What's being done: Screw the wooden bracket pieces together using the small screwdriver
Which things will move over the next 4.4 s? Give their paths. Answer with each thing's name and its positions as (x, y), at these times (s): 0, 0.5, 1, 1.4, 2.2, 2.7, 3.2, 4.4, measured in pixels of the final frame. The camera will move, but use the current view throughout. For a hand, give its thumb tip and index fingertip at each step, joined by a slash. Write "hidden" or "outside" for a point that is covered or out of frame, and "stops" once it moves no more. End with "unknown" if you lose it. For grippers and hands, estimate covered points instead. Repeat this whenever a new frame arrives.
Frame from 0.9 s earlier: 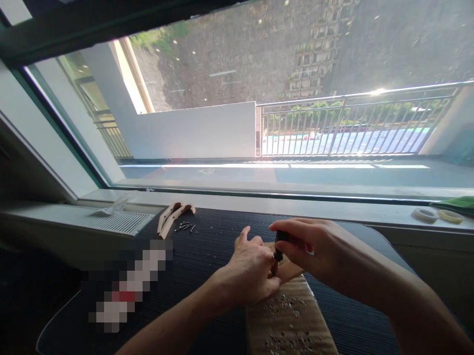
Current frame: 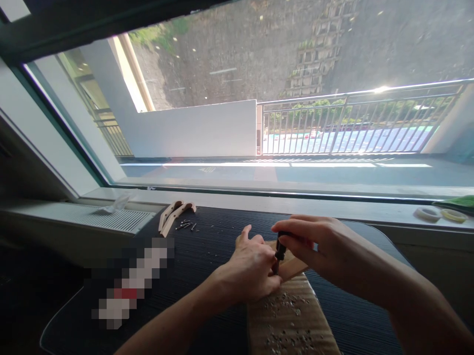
left hand: (283, 277)/(275, 279) (282, 267)/(280, 260) (281, 263)/(278, 264) (284, 264)/(281, 265) (288, 262)/(287, 250) (288, 260)/(284, 245) (289, 262)/(285, 239) (288, 246)/(294, 230)
right hand: (285, 240)/(270, 236) (282, 239)/(274, 243) (286, 239)/(273, 240) (282, 239)/(272, 238) (285, 240)/(277, 244) (285, 239)/(277, 241) (282, 241)/(275, 241) (301, 262)/(292, 250)

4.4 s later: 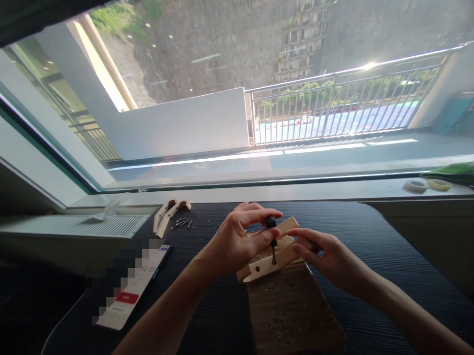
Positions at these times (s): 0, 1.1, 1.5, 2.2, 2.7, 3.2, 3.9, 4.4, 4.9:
left hand: (279, 233)/(284, 216) (279, 225)/(284, 216) (290, 230)/(289, 218) (290, 224)/(276, 233) (287, 221)/(282, 225) (291, 233)/(284, 230) (292, 230)/(283, 231) (288, 228)/(286, 224) (293, 231)/(285, 227)
right hand: (295, 246)/(287, 235) (298, 255)/(294, 248) (298, 255)/(293, 249) (297, 255)/(293, 249) (297, 255)/(292, 249) (298, 254)/(291, 246) (293, 262)/(289, 251) stops

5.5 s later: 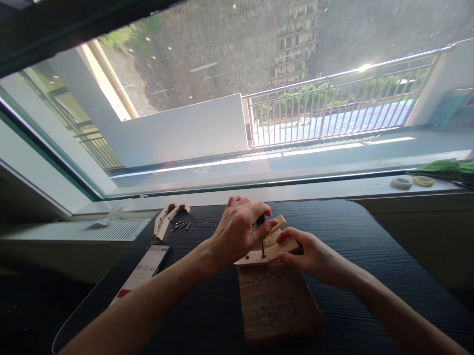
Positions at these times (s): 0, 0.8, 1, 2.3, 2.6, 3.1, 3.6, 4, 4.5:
small black-handled screwdriver: (261, 228) (262, 227) (263, 228) (265, 227) (265, 228) (257, 235) (255, 237) stops
left hand: (278, 224)/(270, 219) (272, 227)/(271, 210) (274, 227)/(274, 216) (274, 227)/(275, 208) (272, 240)/(270, 239) (254, 264)/(249, 254) (256, 260)/(248, 263) stops
right hand: (283, 256)/(279, 247) (282, 255)/(279, 247) (282, 256)/(280, 247) (289, 257)/(283, 230) (274, 224)/(265, 208) (267, 232)/(266, 240) (260, 231)/(268, 239) (262, 238)/(261, 249) (258, 236)/(261, 239)

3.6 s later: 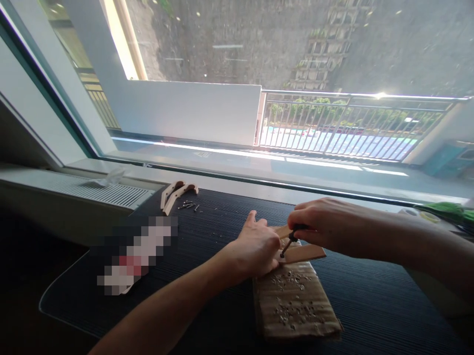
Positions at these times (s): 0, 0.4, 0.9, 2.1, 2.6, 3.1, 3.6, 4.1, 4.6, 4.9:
left hand: (280, 259)/(271, 260) (280, 262)/(272, 261) (281, 260)/(274, 259) (284, 260)/(277, 258) (285, 257)/(277, 258) (284, 259)/(278, 257) (285, 257)/(278, 256) (285, 259)/(279, 257) (276, 236)/(272, 227) (259, 256)/(256, 243)
right hand: (300, 233)/(307, 243) (306, 241)/(303, 252) (302, 237)/(302, 241) unknown

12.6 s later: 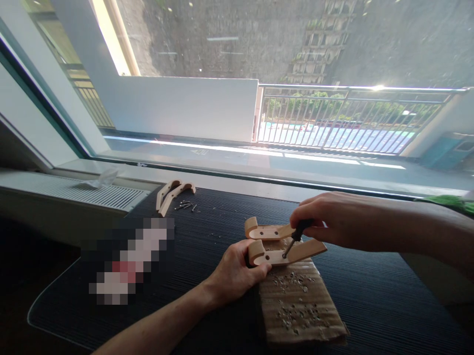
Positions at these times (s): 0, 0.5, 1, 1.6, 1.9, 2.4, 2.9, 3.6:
small black-handled screwdriver: (297, 235) (292, 229) (295, 244) stops
right hand: (309, 229)/(300, 238) (298, 228)/(296, 231) (306, 246)/(306, 254) (306, 243)/(298, 240) (312, 241)/(311, 252) (300, 234)/(309, 244) (305, 236)/(304, 246) (311, 240)/(310, 253)

